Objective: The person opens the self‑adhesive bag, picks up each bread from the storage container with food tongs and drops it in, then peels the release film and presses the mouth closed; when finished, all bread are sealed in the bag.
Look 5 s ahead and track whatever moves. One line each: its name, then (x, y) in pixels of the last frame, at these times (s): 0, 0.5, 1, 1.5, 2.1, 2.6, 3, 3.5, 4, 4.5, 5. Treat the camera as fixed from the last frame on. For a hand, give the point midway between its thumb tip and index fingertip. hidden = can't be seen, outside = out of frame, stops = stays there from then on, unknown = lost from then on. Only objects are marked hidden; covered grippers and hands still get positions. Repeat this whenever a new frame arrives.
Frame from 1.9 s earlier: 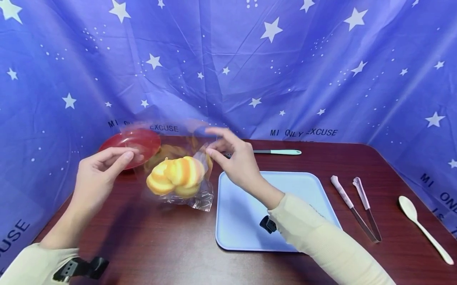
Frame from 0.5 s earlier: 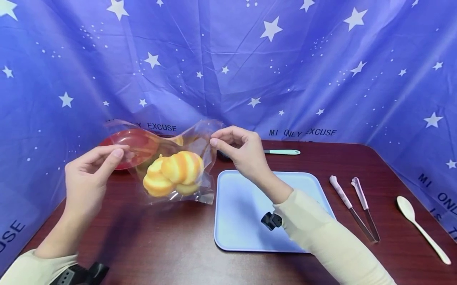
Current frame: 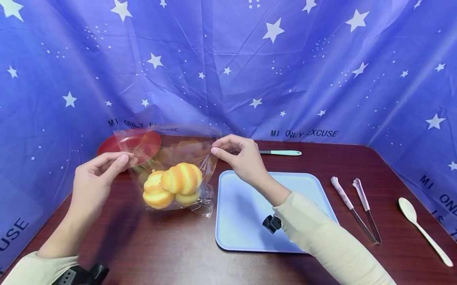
left hand: (132, 156) (135, 158) (134, 158) (137, 154) (146, 149) (149, 149) (148, 147) (149, 148) (150, 148) stops
right hand: (215, 149) (218, 147) (217, 148) (213, 150) (193, 133) (145, 140) (145, 136) (155, 133) (148, 137) stops

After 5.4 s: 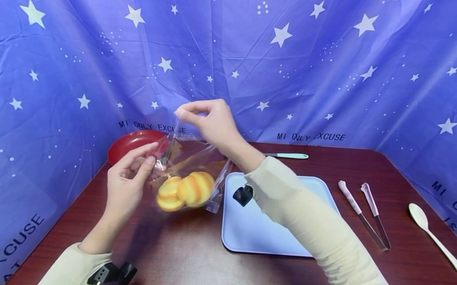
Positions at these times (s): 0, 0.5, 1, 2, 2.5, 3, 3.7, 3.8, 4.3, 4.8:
clear plastic bag with bread rolls: (186, 178) (180, 177) (182, 174) (181, 171) stops
thin clear release film strip: (173, 136) (213, 105) (269, 96) hidden hidden (194, 252) (217, 256) stops
left hand: (157, 151) (143, 149) (141, 147) (146, 140) stops
right hand: (178, 113) (231, 78) (317, 49) (228, 172) (185, 229) (163, 235) (190, 238) (192, 240) (185, 216) (215, 155)

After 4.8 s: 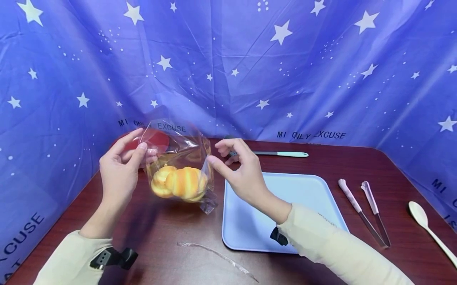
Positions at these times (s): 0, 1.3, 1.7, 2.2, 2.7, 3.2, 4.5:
left hand: (146, 136) (145, 144) (147, 143) (141, 143) stops
right hand: (215, 154) (225, 142) (215, 140) (223, 144) (222, 142) (225, 147) (226, 144)

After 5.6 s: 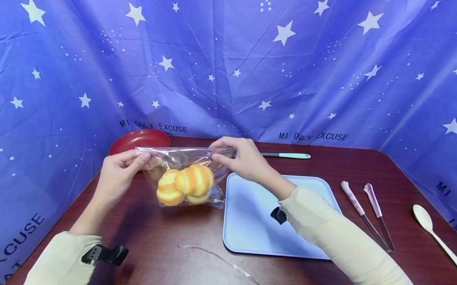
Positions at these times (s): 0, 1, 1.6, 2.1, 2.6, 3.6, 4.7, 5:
right hand: (213, 155) (170, 158) (167, 167) (177, 169) (195, 169) (211, 166) (233, 167) (234, 168)

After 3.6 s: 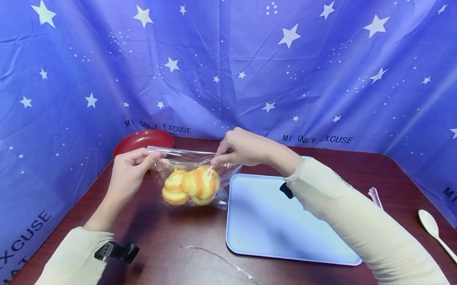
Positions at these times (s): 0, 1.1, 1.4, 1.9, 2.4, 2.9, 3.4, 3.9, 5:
left hand: (166, 155) (163, 153) (162, 153) (162, 152) (158, 151) (157, 151) (162, 150) (164, 149) (164, 156)
right hand: (216, 167) (237, 168) (238, 169) (237, 171) (233, 166) (234, 166) (229, 163) (212, 164) (231, 165)

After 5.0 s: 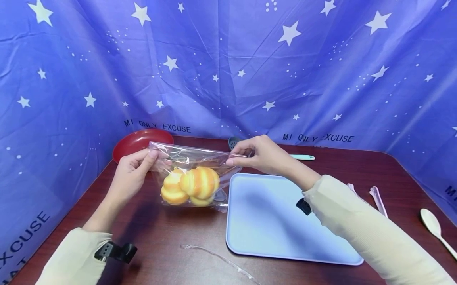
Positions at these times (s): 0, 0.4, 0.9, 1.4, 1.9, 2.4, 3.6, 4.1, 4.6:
clear plastic bag with bread rolls: (191, 177) (192, 177) (192, 176) (191, 176) (189, 172) (178, 194) (186, 205) stops
left hand: (163, 156) (161, 154) (163, 153) (162, 152) (155, 152) (146, 156) (168, 173) (169, 178) (172, 171)
right hand: (231, 165) (237, 167) (237, 164) (238, 166) (235, 158) (225, 165) (226, 178) (228, 175) (236, 170)

